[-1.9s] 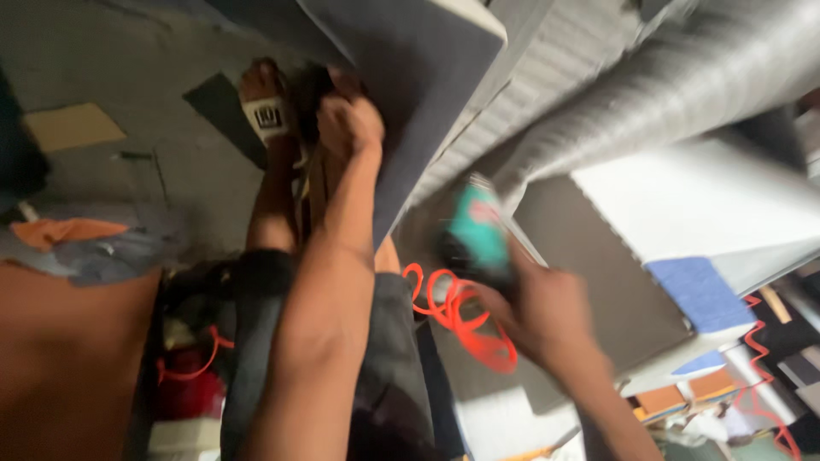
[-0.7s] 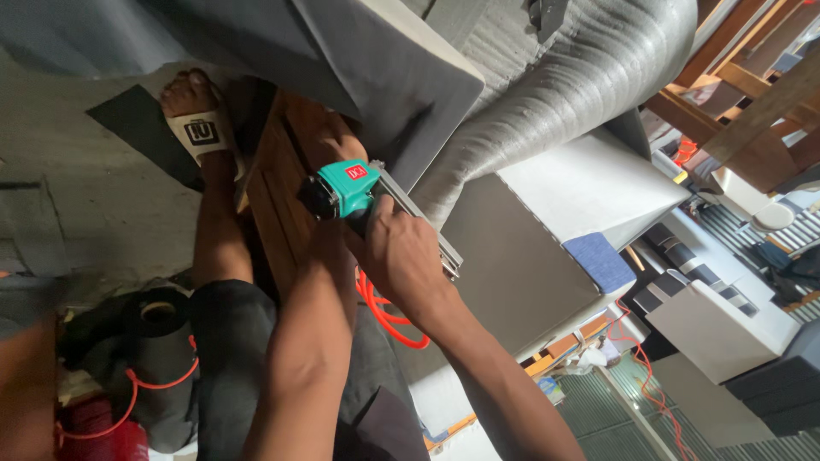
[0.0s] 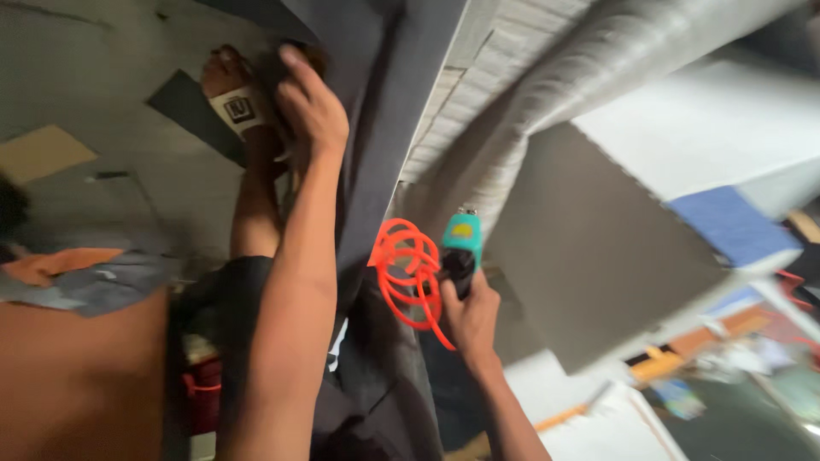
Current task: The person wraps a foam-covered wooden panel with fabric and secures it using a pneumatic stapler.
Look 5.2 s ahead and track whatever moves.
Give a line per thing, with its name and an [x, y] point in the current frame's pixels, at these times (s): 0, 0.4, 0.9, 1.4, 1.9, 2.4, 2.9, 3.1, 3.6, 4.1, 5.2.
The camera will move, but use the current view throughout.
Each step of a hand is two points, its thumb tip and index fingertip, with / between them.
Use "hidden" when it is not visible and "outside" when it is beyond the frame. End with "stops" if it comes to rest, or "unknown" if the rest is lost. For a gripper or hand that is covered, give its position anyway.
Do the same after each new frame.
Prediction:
teal pneumatic stapler with orange hose: [461, 243] [468, 264] [471, 261] [349, 251] [285, 192] [281, 240] [315, 298] [356, 330] [410, 324] [389, 329] [280, 303]
gray fabric-covered wooden panel: [378, 115] [317, 184] [306, 197] [357, 132] [410, 88] [400, 122] [382, 159] [348, 211] [302, 238] [311, 238] [383, 185]
left hand: [296, 58]/[300, 76] [275, 173]/[286, 177] [259, 161]/[272, 179] [308, 149]/[304, 163] [356, 150]/[342, 155] [369, 151]/[343, 143] [325, 154]/[320, 141] [301, 185]/[310, 206] [273, 227]/[277, 226] [268, 209]/[271, 215] [324, 194]/[326, 201]
right hand: [445, 278]/[454, 269] [461, 288]/[463, 285] [461, 284]/[461, 286] [357, 290]/[389, 252] [283, 226]/[327, 213] [282, 269]/[317, 260] [325, 335]/[346, 302] [367, 361]/[382, 328] [414, 349]/[427, 321] [389, 354]/[403, 325] [277, 328]/[309, 321]

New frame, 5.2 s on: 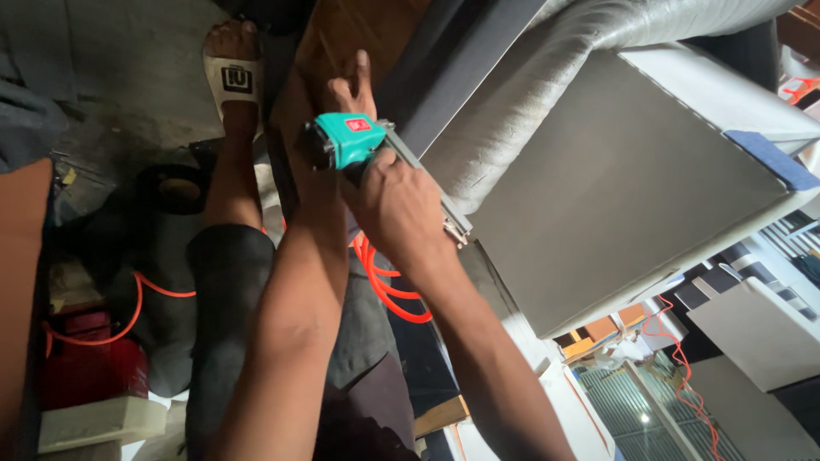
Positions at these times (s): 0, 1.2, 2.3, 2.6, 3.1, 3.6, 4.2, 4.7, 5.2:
teal pneumatic stapler with orange hose: [348, 141] [415, 277] [311, 193] [296, 217] [283, 241] [319, 332] [276, 291] [271, 268] [319, 230]
gray fabric-covered wooden panel: [436, 70] [354, 182] [399, 123] [391, 138] [373, 161] [344, 206] [345, 190] [356, 177] [367, 172]
left hand: [363, 62]/[350, 82] [276, 153]/[289, 163] [322, 168]/[314, 177] [348, 153]/[324, 158] [332, 146]/[321, 154] [309, 210]/[298, 219] [312, 187]/[302, 210] [318, 191]/[305, 214] [305, 200]/[306, 219]
right hand: [337, 180]/[383, 178] [416, 307]/[424, 271] [299, 224]/[340, 225] [288, 248]/[326, 247] [288, 273]/[322, 263] [332, 361]/[345, 320] [280, 325]/[305, 285] [270, 300]/[301, 277] [314, 266]/[335, 257]

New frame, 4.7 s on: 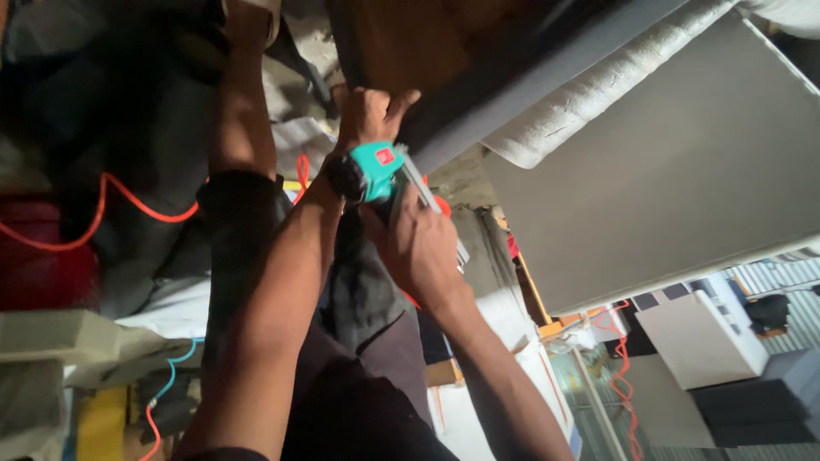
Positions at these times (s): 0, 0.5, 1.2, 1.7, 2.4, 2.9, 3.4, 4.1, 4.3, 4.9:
teal pneumatic stapler with orange hose: [370, 172] [463, 128] [365, 139] [469, 110] outside outside outside outside outside hidden
gray fabric-covered wooden panel: [493, 77] [509, 74] [530, 32] [554, 8] outside outside outside outside outside hidden
left hand: [416, 92]/[382, 122] [395, 101]/[380, 129] [396, 142]/[398, 125] [401, 134]/[393, 130] [403, 77]/[385, 82] unknown
right hand: [363, 213]/[404, 192] [448, 176]/[466, 172] [372, 166]/[397, 198] [464, 147]/[462, 172] [700, 53]/[689, 78] [774, 19]/[743, 1] outside outside outside unknown

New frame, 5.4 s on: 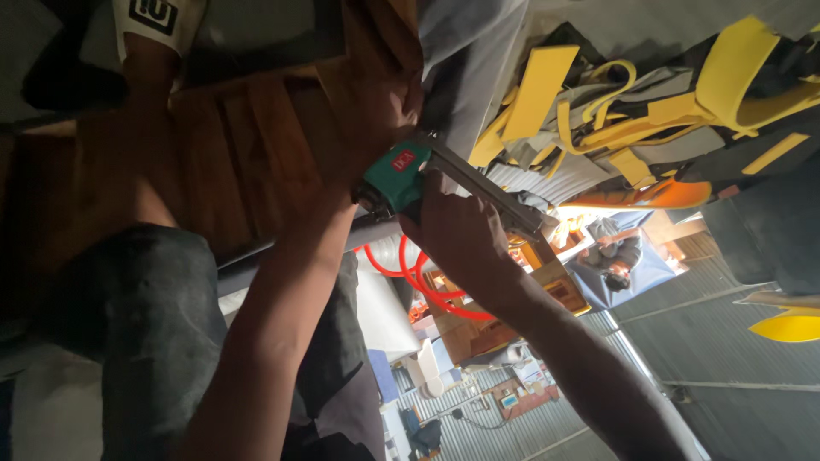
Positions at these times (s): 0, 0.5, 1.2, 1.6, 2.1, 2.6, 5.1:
teal pneumatic stapler with orange hose: [397, 177] [423, 288] [398, 202] [395, 199] [393, 207] [393, 226] [443, 209]
gray fabric-covered wooden panel: [446, 109] [418, 143] [423, 121] [429, 118] [428, 128] [422, 142] hidden
left hand: [402, 49]/[384, 22] [407, 177]/[379, 164] [372, 163]/[368, 148] [387, 188]/[373, 185] [395, 186]/[369, 194] [402, 186]/[375, 194] unknown
right hand: [404, 217]/[437, 183] [434, 316]/[442, 282] [402, 236]/[433, 197] [398, 235]/[431, 195] [392, 240]/[426, 210] [401, 257]/[426, 228] [441, 244]/[454, 203]

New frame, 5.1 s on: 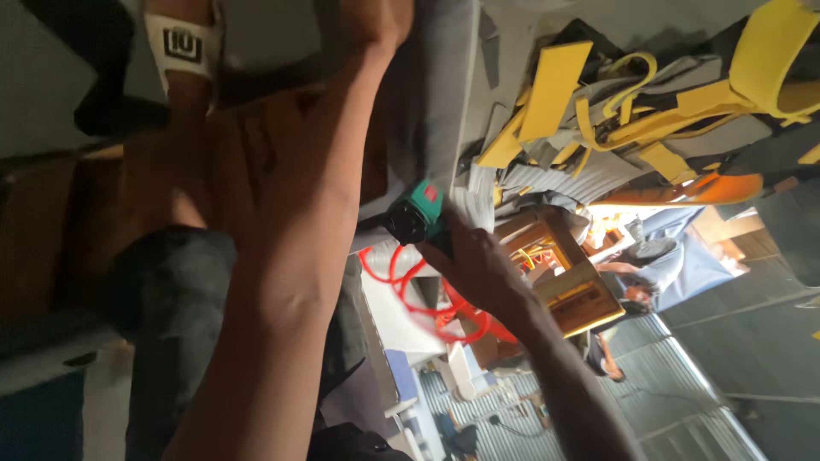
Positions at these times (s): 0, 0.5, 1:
teal pneumatic stapler with orange hose: [418, 211] [370, 86] [371, 212]
right hand: [415, 245]/[430, 205] [373, 150]/[417, 83] [390, 252]/[415, 200]

